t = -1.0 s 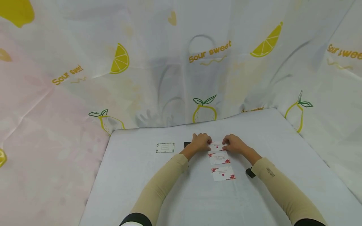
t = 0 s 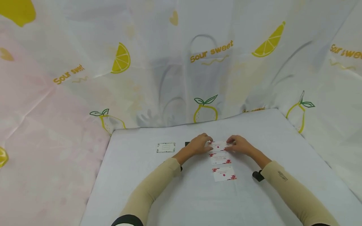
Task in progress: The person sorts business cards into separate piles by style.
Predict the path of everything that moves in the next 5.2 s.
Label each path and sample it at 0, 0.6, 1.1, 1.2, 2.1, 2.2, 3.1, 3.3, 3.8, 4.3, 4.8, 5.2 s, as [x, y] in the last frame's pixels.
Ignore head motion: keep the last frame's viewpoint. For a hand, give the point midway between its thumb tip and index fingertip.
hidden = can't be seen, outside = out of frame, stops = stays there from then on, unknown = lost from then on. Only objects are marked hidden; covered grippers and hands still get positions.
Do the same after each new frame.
white business card with red floral corners and text: [221, 158] [221, 158] [220, 158] [220, 159] [220, 159] [219, 159] [220, 157] [220, 155] [219, 152] [219, 147] stops
left hand: [210, 146] [209, 153] [210, 158] [211, 159] [212, 160] [212, 160] [212, 157] [212, 157] [211, 153] [211, 149] stops
right hand: [224, 146] [227, 152] [222, 156] [221, 157] [220, 158] [220, 159] [222, 154] [222, 152] [220, 154] [220, 149] [221, 144] [220, 146]

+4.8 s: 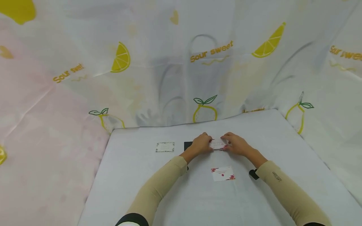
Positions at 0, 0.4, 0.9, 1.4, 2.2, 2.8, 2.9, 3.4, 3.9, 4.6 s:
left hand: [210, 146] [210, 147] [209, 148] [209, 149] [209, 148] [208, 149] [208, 149] [208, 150] [207, 161] [212, 175]
right hand: [220, 144] [219, 146] [219, 147] [219, 147] [219, 147] [219, 147] [218, 147] [224, 149] [223, 156] [223, 173]

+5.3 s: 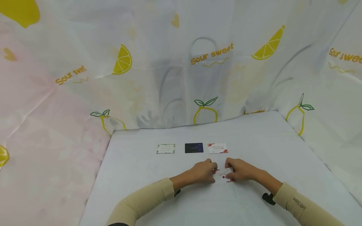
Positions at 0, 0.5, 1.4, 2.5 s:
white business card with red floral corners and red dot: [222, 175] [222, 167] [220, 154] [218, 148]
left hand: [213, 177] [215, 169] [213, 155] [211, 150]
right hand: [223, 174] [222, 164] [220, 156] [217, 148]

